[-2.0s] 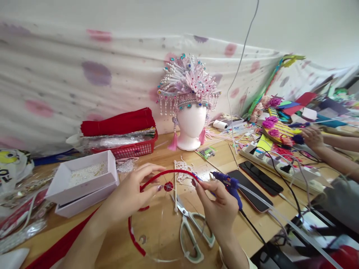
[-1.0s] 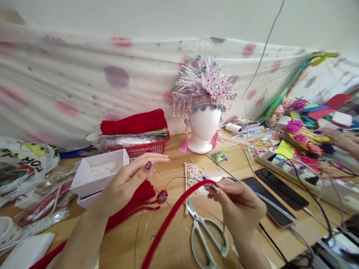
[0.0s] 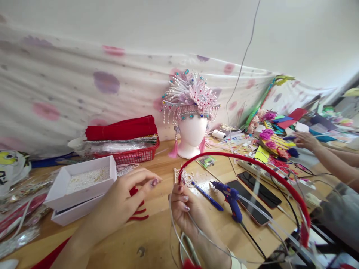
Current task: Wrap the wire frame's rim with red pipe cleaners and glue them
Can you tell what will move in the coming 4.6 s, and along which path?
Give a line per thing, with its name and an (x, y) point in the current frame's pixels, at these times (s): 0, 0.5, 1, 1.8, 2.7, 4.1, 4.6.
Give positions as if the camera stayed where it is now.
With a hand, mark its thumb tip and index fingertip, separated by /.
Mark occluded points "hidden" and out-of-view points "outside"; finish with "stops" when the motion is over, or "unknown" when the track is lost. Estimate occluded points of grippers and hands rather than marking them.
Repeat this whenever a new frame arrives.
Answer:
wire headdress frame with red rim: (238, 209) (189, 216) (180, 225) outside (146, 171) (123, 167) (123, 182)
thin wooden stick with glue-covered tips: (175, 177) (175, 177) (175, 177) (175, 177) (175, 177) (211, 183) (205, 180)
left hand: (157, 179)/(160, 182) (136, 162)/(141, 166) (136, 176)/(139, 176) (152, 221)/(161, 205) (151, 212)/(143, 201) (152, 203)/(132, 219) (140, 227)/(136, 229)
right hand: (181, 186)/(180, 189) (196, 178)/(195, 182) (178, 186)/(178, 187) (146, 216)/(152, 209) (192, 189)/(192, 199) (207, 185)/(205, 182) (202, 181)/(200, 180)

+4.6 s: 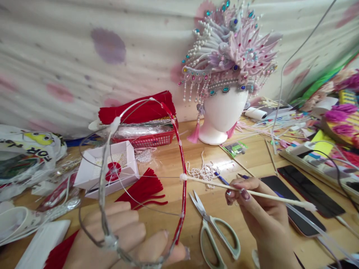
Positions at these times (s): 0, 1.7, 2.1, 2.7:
thin wooden stick with glue-covered tips: (246, 191) (236, 205) (230, 203) (231, 203)
right hand: (240, 191)/(237, 189) (238, 207)/(231, 203) (231, 202)/(227, 203) (236, 191)/(232, 210)

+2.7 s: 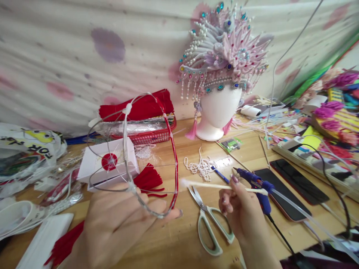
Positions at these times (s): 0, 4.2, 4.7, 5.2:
wire headdress frame with red rim: hidden (136, 170) (153, 173) (160, 172)
thin wooden stick with glue-covered tips: (224, 187) (181, 178) stops
right hand: (228, 177)/(226, 196) (174, 128)/(170, 129) (216, 104)/(204, 125) (167, 138)/(164, 131)

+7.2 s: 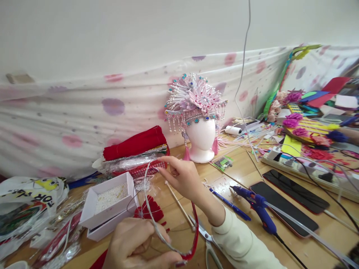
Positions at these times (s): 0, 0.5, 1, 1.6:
wire headdress frame with red rim: (167, 209) (174, 212) (171, 209) (133, 194)
left hand: (184, 251)/(164, 244) (195, 265)/(171, 254) (178, 255)/(159, 242) (133, 227)/(122, 227)
right hand: (157, 168)/(157, 162) (158, 175)/(160, 183) (186, 141)/(184, 157) (201, 138)/(202, 149)

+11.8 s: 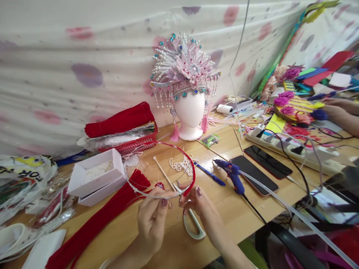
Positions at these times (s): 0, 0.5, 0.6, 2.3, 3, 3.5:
wire headdress frame with red rim: (159, 170) (171, 193) (173, 197) (163, 222) stops
right hand: (196, 187)/(181, 194) (199, 174)/(195, 188) (188, 174)/(187, 188) (203, 214)/(198, 194) (159, 207)/(151, 210) (188, 210)/(192, 227)

